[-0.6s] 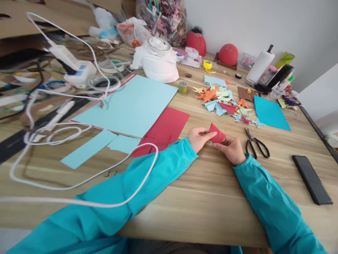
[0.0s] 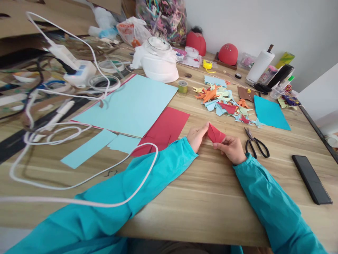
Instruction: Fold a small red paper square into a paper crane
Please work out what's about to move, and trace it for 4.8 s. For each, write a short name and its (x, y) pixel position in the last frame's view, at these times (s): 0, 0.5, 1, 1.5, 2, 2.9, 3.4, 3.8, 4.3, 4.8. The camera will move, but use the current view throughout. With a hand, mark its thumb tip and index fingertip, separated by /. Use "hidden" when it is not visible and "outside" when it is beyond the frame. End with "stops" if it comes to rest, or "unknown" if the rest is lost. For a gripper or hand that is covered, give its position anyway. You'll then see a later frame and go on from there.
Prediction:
small folded red paper: (215, 134) (217, 138) (216, 138) (215, 141) (215, 141) (219, 135) (219, 136) (219, 135) (216, 138) (215, 142)
left hand: (209, 122)/(215, 132) (220, 134)/(218, 134) (221, 138)/(218, 139) (219, 133)/(210, 144) (221, 137)/(216, 144) (221, 135)/(217, 141) (219, 130)/(217, 143) (221, 136)/(216, 142) (215, 127)/(217, 137) (221, 136)/(214, 144)
right hand: (212, 145)/(217, 146) (211, 152)/(212, 144) (212, 145)/(212, 146) (210, 149)/(214, 154) (209, 149)/(216, 154) (216, 141)/(215, 147) (215, 143)/(214, 146) (215, 142)/(215, 146) (214, 144)/(215, 149) (212, 146)/(214, 153)

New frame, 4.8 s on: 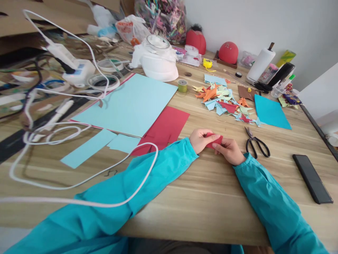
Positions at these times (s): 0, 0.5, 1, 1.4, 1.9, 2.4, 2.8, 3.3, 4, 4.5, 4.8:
small folded red paper: (215, 141) (213, 137) (219, 129) (215, 130) (218, 140) (217, 141) (216, 142) (217, 140) (221, 138) stops
left hand: (221, 135)/(215, 143) (214, 125)/(213, 138) (221, 132)/(213, 130) (214, 128)/(213, 128) (219, 137)/(220, 135) (218, 136)/(219, 132) (217, 136)/(217, 134) (216, 134)/(217, 133) (222, 147)/(224, 134) (222, 144)/(223, 135) (222, 137)/(219, 135)
right hand: (212, 145)/(214, 152) (214, 141)/(217, 150) (221, 136)/(217, 135) (217, 140)/(215, 133) (219, 137)/(217, 134) (221, 137)/(219, 133) (220, 138)/(219, 135) (223, 136)/(221, 134) (225, 134)/(223, 128) (224, 134)/(222, 128) (223, 135)/(220, 130)

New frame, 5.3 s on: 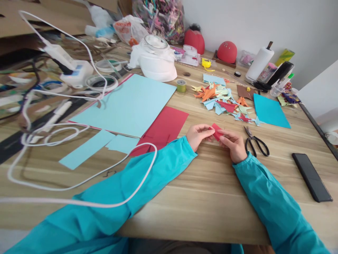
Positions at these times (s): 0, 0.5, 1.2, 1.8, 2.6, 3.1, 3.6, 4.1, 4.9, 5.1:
small folded red paper: (217, 132) (217, 132) (218, 132) (215, 134) (216, 140) (216, 141) (217, 141) (214, 146) (223, 137) (223, 137)
left hand: (216, 131)/(214, 131) (215, 131)/(215, 129) (220, 140)/(217, 131) (218, 136)/(220, 131) (217, 139)/(221, 135) (216, 137)/(220, 134) (217, 135)/(218, 139) (219, 136)/(222, 135) (217, 131)/(221, 132) (219, 132)/(222, 134)
right hand: (220, 137)/(217, 131) (218, 140)/(218, 131) (219, 136)/(219, 138) (218, 138)/(217, 136) (218, 137)/(217, 132) (217, 139)/(218, 137) (217, 137)/(217, 138) (213, 142)/(214, 140) (220, 134)/(220, 133) (220, 134)/(220, 134)

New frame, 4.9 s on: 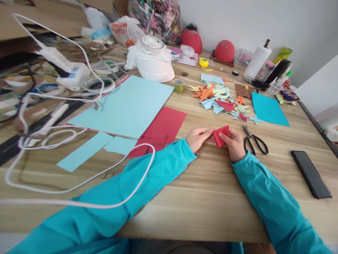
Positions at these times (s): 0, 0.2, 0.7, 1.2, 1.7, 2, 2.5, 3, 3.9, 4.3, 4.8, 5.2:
small folded red paper: (221, 136) (221, 136) (220, 137) (218, 139) (218, 139) (219, 140) (218, 143) (215, 146) (216, 143) (217, 137) (214, 134) (213, 135)
left hand: (215, 130)/(219, 131) (217, 131)/(220, 133) (219, 134)/(219, 134) (218, 136)/(217, 134) (217, 137)/(217, 133) (217, 136)/(217, 135) (218, 138)/(219, 138) (217, 136)/(218, 137) (215, 133)/(215, 136) (215, 134)/(214, 133) (213, 131)/(211, 130) (214, 132)/(212, 131)
right hand: (218, 133)/(219, 132) (218, 134)/(218, 133) (217, 135)/(219, 134) (216, 137)/(217, 136) (216, 137)/(218, 135) (216, 137)/(217, 135) (215, 139)/(215, 138) (212, 143)/(212, 144) (212, 141)/(213, 141) (224, 131)/(216, 136) (220, 133)/(216, 136) (217, 135)/(215, 136)

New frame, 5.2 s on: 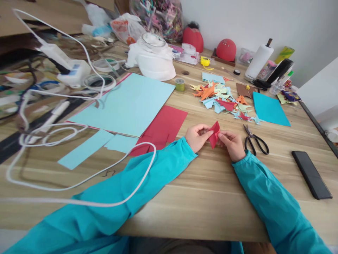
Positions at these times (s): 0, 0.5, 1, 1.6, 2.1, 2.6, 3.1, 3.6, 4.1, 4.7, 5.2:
small folded red paper: (214, 135) (214, 138) (219, 140) (221, 144) (221, 144) (221, 143) (220, 143) (215, 142) stops
left hand: (215, 132)/(213, 131) (217, 137)/(216, 133) (218, 137)/(218, 136) (217, 137)/(219, 135) (215, 132)/(213, 131) (216, 135)/(216, 132) (213, 131)/(214, 130) (222, 138)/(218, 136) (219, 135)/(216, 137) (219, 135)/(217, 133) (219, 135)/(216, 134)
right hand: (218, 134)/(216, 136) (216, 136)/(217, 137) (220, 136)/(221, 137) (220, 140)/(223, 142) (222, 140)/(224, 142) (221, 140)/(224, 141) (221, 140)/(223, 142) (216, 138)/(219, 140) (214, 139)/(217, 140) (218, 135)/(219, 138) (213, 140)/(217, 140)

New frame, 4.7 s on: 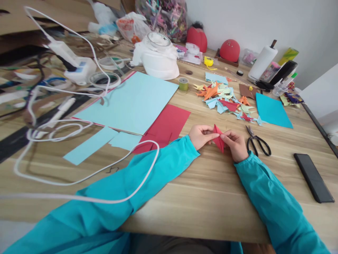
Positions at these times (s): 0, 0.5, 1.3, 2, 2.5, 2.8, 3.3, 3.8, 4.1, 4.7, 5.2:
small folded red paper: (218, 139) (217, 141) (216, 142) (216, 143) (217, 143) (215, 144) (217, 143) (215, 137) (214, 137) (212, 132) (213, 132)
left hand: (222, 135)/(220, 133) (222, 135)/(219, 135) (218, 127)/(217, 136) (217, 127)/(211, 137) (224, 138)/(217, 137) (220, 131)/(212, 142) (225, 137)/(220, 138) (222, 137)/(218, 139) (221, 136)/(217, 138) (218, 129)/(214, 131) (221, 134)/(218, 134)
right hand: (220, 135)/(221, 139) (216, 140)/(220, 140) (214, 143)/(219, 143) (214, 143)/(219, 143) (214, 142)/(220, 143) (214, 144)/(219, 144) (216, 142)/(219, 142) (214, 141)/(218, 145) (213, 142)/(218, 147) (222, 135)/(221, 146) (213, 142)/(214, 144)

